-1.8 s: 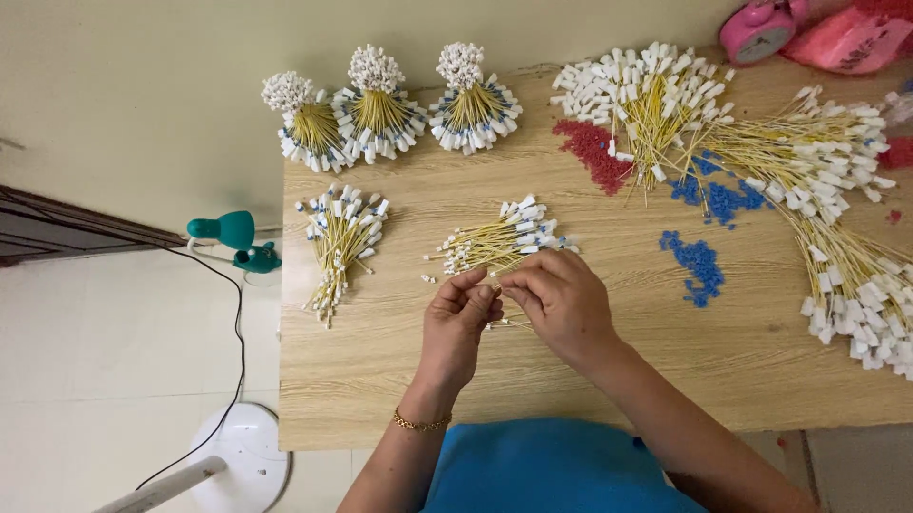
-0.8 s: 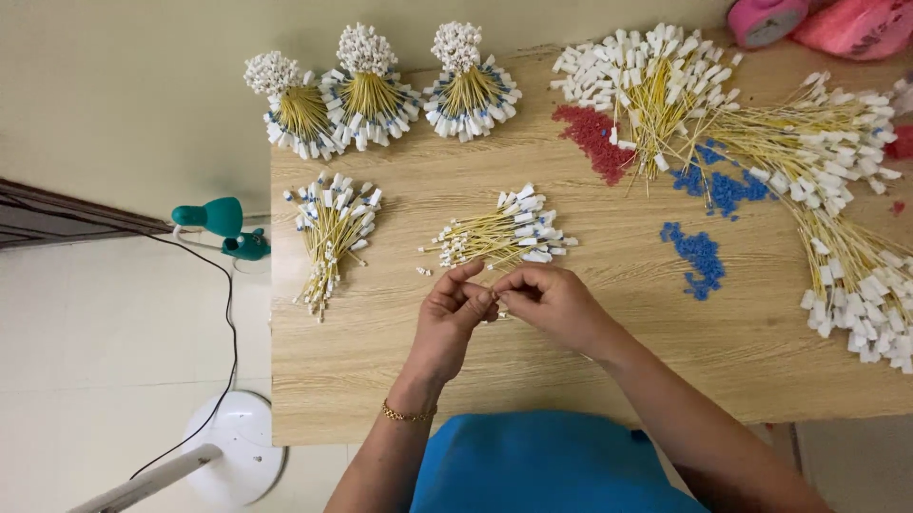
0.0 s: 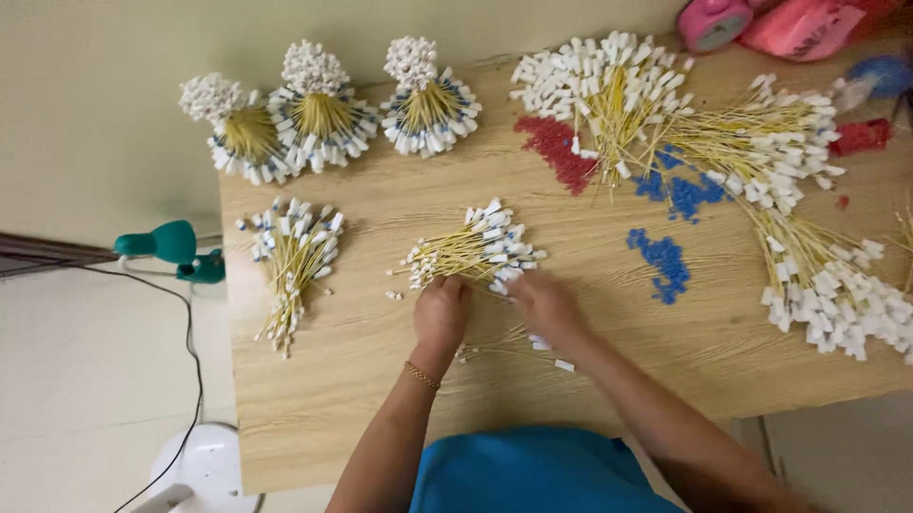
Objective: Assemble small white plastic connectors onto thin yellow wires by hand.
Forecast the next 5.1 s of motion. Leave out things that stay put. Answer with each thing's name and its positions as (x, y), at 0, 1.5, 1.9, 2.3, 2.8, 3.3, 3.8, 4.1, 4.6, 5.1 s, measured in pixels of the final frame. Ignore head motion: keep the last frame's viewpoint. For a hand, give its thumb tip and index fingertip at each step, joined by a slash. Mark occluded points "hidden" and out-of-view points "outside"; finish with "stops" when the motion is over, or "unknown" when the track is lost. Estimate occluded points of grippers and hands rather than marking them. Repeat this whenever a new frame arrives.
yellow wire with white connectors: hidden (479, 307) (479, 315) (477, 323) (473, 338) (482, 345) hidden hidden hidden hidden
left hand: (468, 288)/(464, 281) (460, 307)/(460, 296) (465, 317)/(460, 295) (468, 324)/(462, 299) (462, 340)/(456, 311) (466, 351)/(462, 339) (441, 283)/(437, 280) (441, 280)/(436, 278) (425, 278)/(422, 276) (420, 290)/(421, 286)
right hand: (516, 301)/(510, 288) (499, 306)/(490, 297) (488, 321)/(486, 310) (481, 335)/(484, 323) (481, 346)/(476, 338) (487, 337)/(490, 334) (483, 286)/(485, 277) (471, 280)/(474, 273) (469, 276)/(470, 270) (464, 270)/(465, 264)

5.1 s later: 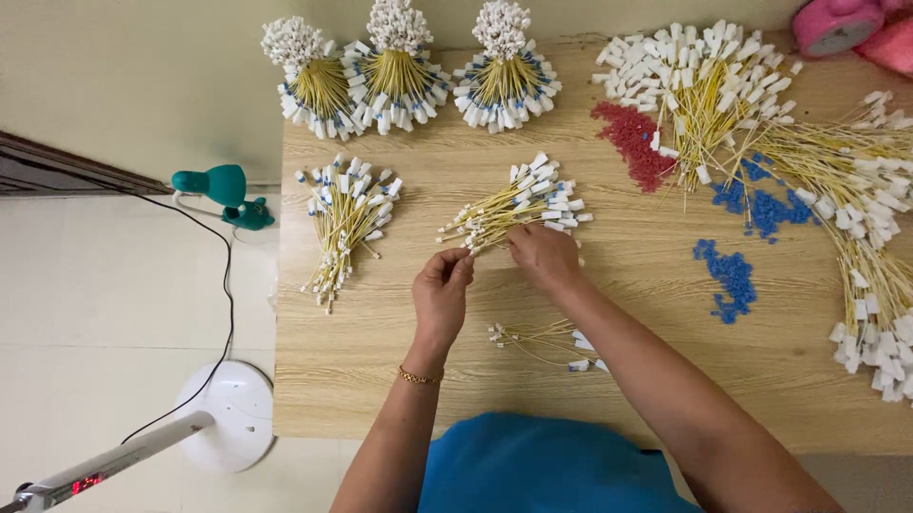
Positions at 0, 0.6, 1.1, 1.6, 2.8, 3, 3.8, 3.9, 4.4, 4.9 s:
yellow wire with white connectors: (491, 247) (488, 248) (485, 247) (487, 244) (529, 273) (528, 271) (529, 281) (529, 283) (527, 288) (514, 303)
left hand: (469, 259)/(469, 255) (471, 268)/(472, 263) (469, 267)/(470, 261) (465, 261)/(467, 252) (516, 278)/(508, 255) (515, 277)/(507, 255) (517, 283)/(511, 259) (518, 286)/(511, 260) (516, 288)/(514, 261) (509, 309)/(508, 285)
right hand: (513, 246)/(514, 240) (507, 244)/(516, 239) (507, 248)/(503, 240) (502, 250)/(513, 245) (543, 279)/(541, 271) (544, 276)/(544, 268) (535, 287)/(540, 277) (533, 290)/(540, 280) (533, 294)/(536, 285) (523, 309)/(521, 304)

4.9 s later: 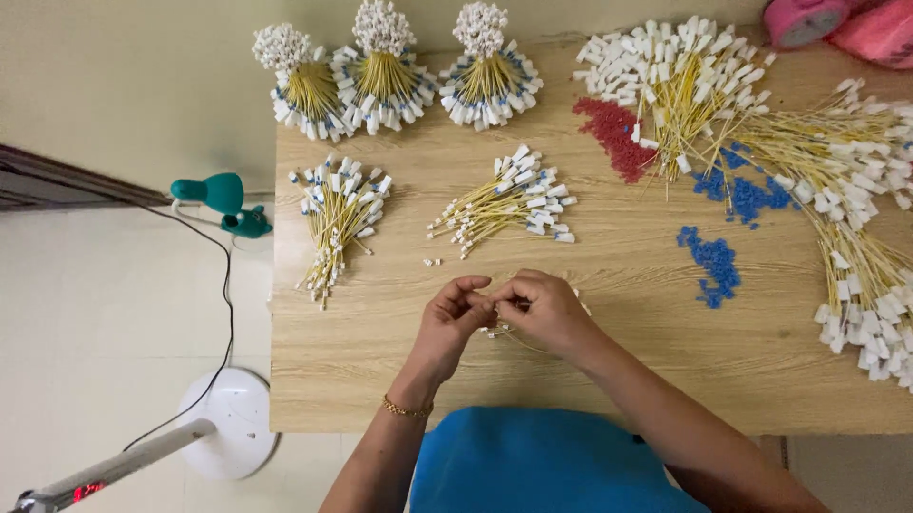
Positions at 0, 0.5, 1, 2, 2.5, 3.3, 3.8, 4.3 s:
yellow wire with white connectors: hidden hidden hidden hidden (485, 246) (501, 259) (509, 260) (510, 266)
left hand: (488, 307)/(488, 284) (465, 237)/(456, 226) (472, 234)/(468, 232) (473, 241)/(471, 245) (474, 248)/(479, 239) (489, 255)/(491, 241) (498, 260)/(493, 237) (500, 268)/(495, 239)
right hand: (502, 305)/(499, 301) (525, 285)/(523, 276) (631, 207)/(630, 195) (590, 222)/(597, 220) (551, 221)/(548, 220) (521, 254)/(513, 250) (514, 262)/(514, 251) (512, 274)/(516, 261)

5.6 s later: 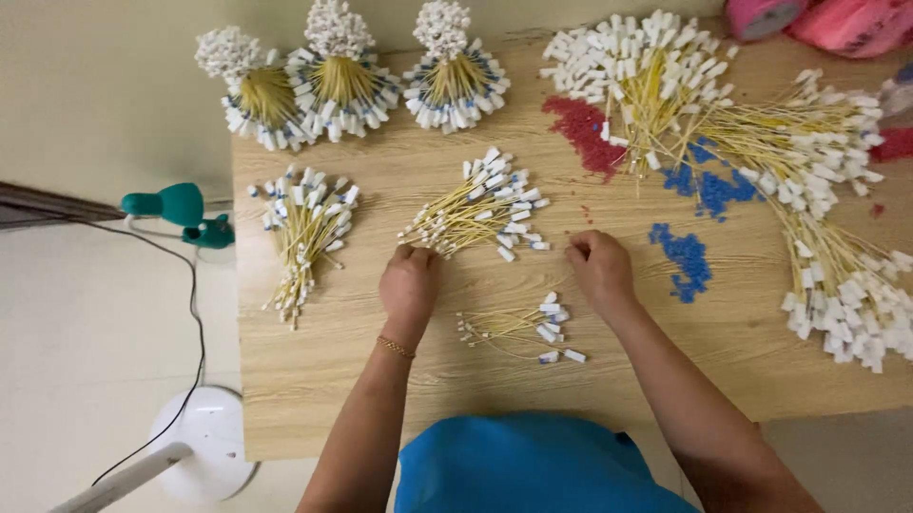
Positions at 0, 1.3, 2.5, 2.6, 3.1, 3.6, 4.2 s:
yellow wire with white connectors: hidden (453, 254) (472, 281) (475, 289) hidden hidden hidden
left hand: (437, 257)/(433, 254) (440, 254)/(448, 254) (463, 281)/(456, 259) (467, 288)/(462, 267) (463, 299)/(460, 299) (450, 267)/(444, 266) (446, 250)/(442, 246)
right hand: (565, 253)/(570, 246) (492, 269)/(487, 259) (482, 290)/(479, 282) (481, 293)/(478, 288) (580, 236)/(585, 230) (574, 200)/(587, 192) (570, 191)/(579, 192)

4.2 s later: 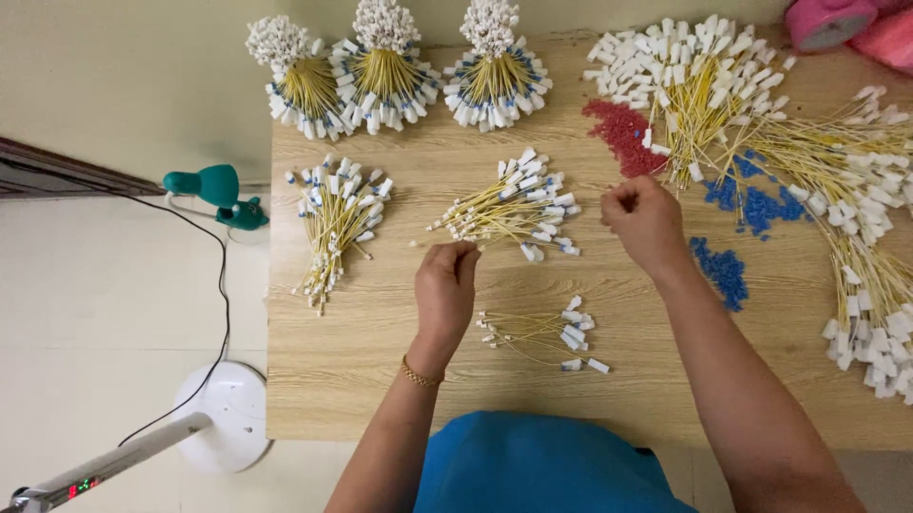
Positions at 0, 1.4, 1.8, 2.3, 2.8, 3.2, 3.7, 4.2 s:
yellow wire with white connectors: (482, 248) (518, 280) (513, 283) (515, 307) hidden hidden hidden hidden
yellow wire with white connectors: hidden hidden hidden hidden hidden (447, 238) (470, 253) (495, 266)
left hand: (474, 251)/(470, 247) (506, 280)/(500, 255) (500, 284)/(495, 256) (445, 272)/(442, 263) (407, 236)/(404, 237) (451, 243)/(448, 238) (463, 261)/(462, 251) (489, 271)/(490, 260)
right hand: (603, 200)/(612, 202) (522, 288)/(525, 277) (524, 289)/(517, 282) (518, 309)/(516, 303) (618, 223)/(626, 216) (608, 201)/(620, 197) (594, 220)/(600, 218) (541, 281)/(537, 277)

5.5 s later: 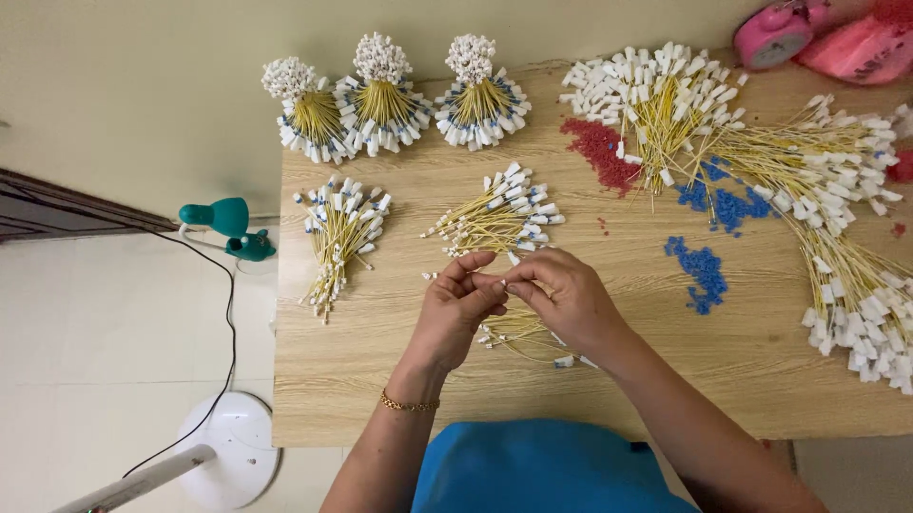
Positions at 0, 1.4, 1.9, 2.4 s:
left hand: (495, 284)/(492, 257) (427, 296)/(428, 287) unknown
right hand: (509, 288)/(511, 279) (537, 298)/(532, 287) unknown

